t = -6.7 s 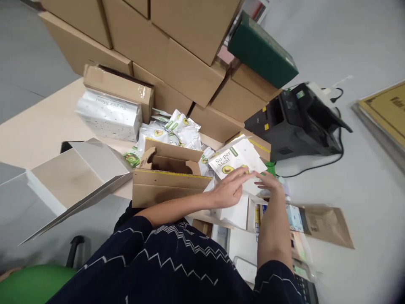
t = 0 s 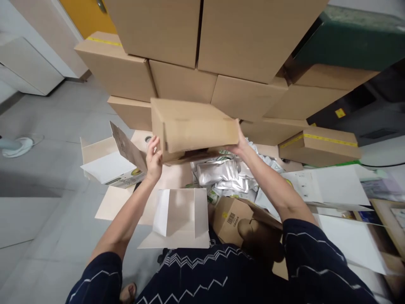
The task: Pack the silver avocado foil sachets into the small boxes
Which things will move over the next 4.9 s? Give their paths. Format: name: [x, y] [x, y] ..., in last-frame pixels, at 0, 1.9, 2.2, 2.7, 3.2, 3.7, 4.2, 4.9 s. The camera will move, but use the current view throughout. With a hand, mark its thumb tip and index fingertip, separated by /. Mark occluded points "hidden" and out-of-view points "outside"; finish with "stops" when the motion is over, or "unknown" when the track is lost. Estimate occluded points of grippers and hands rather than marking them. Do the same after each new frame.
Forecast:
taped brown carton: [193, 129] [165, 140] [158, 148] [148, 148] stops
white Super Meal box: [117, 160] [117, 160] [117, 160] [98, 173] [35, 110] [136, 113] stops
small open white box: [179, 217] [179, 217] [179, 217] [179, 217] [179, 217] [179, 217] [179, 217] [167, 217]
left hand: [164, 148]/[161, 140] [127, 144]/[134, 140] [116, 158]/[98, 147] [96, 172]/[87, 174] [29, 134]/outside [135, 112]/[107, 75] unknown
right hand: [237, 119]/[220, 129] [186, 143]/[188, 137] [180, 150]/[183, 143] [173, 149]/[172, 140] [190, 155]/[188, 148] [232, 152]/[234, 148] [213, 167]/[212, 164] [191, 188]/[184, 188]

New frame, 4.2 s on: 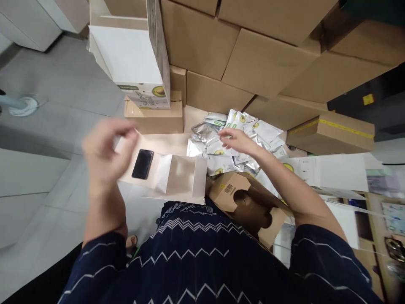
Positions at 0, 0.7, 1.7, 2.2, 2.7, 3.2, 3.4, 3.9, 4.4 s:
small open white box: [179, 177] [168, 178] [168, 172] [168, 169] [172, 166] stops
silver avocado foil sachet: hidden hidden [217, 149] [220, 125] [161, 185] [165, 191] [163, 190] hidden hidden
right hand: [217, 138]/[216, 135] [194, 154]/[187, 153] [224, 156]/[221, 143] [229, 129]/[227, 132] [172, 179]/[171, 182] [175, 189]/[179, 191] [173, 193]/[175, 194] [201, 132]/[203, 132] [211, 148]/[208, 145]

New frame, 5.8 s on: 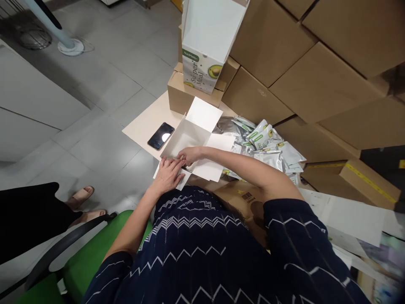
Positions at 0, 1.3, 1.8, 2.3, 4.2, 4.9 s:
silver avocado foil sachet: hidden [236, 151] [237, 141] [251, 102] [180, 160] [179, 160]
right hand: [187, 166]/[177, 161] [235, 162]/[227, 149] [236, 147]/[229, 141] [275, 114]/[282, 90] unknown

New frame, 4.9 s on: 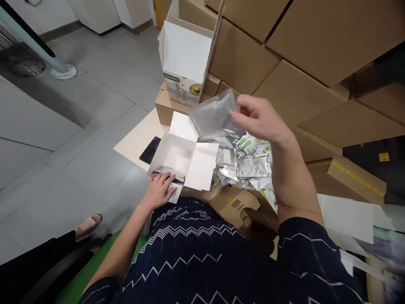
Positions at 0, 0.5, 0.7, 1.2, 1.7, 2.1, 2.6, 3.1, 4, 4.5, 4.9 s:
silver avocado foil sachet: [216, 116] [170, 172] [169, 174] [170, 173] [170, 172] [170, 172] [171, 175] hidden hidden hidden hidden
silver avocado foil sachet: hidden hidden hidden [226, 158] [223, 156] [267, 121] [183, 143] [171, 164] [172, 168] stops
silver avocado foil sachet: hidden hidden hidden hidden hidden hidden hidden hidden [222, 157] [237, 139] [207, 121]
left hand: [175, 187]/[176, 176] [174, 187]/[172, 172] [175, 187]/[172, 170] stops
right hand: [230, 112]/[231, 118] [171, 173]/[171, 171] [166, 163]/[171, 168] [223, 149]/[224, 147] [228, 149]/[229, 153] [268, 125]/[265, 125] [189, 140]/[187, 138] [182, 168]/[182, 168] [209, 153]/[217, 152] [238, 130]/[239, 129] [230, 109]/[224, 111]

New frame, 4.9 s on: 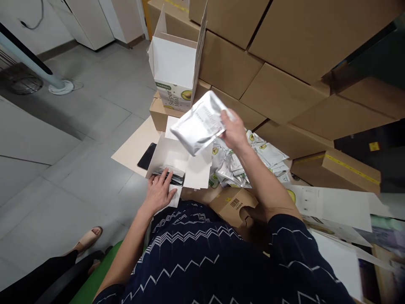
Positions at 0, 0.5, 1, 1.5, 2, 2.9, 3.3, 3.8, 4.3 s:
silver avocado foil sachet: [200, 123] [173, 160] [174, 161] [175, 162] [175, 162] [178, 173] stops
silver avocado foil sachet: hidden hidden [221, 150] [221, 147] [221, 150] [179, 145] [173, 158] [175, 157] [178, 162]
left hand: [175, 188]/[172, 172] [176, 187]/[173, 172] [176, 187]/[172, 170] [176, 187]/[173, 171] [176, 180]/[173, 171] [177, 166]/[178, 168] [170, 168]/[175, 168] [168, 166]/[172, 160] [167, 165]/[170, 168]
right hand: [220, 111]/[215, 113] [180, 162]/[177, 161] unknown

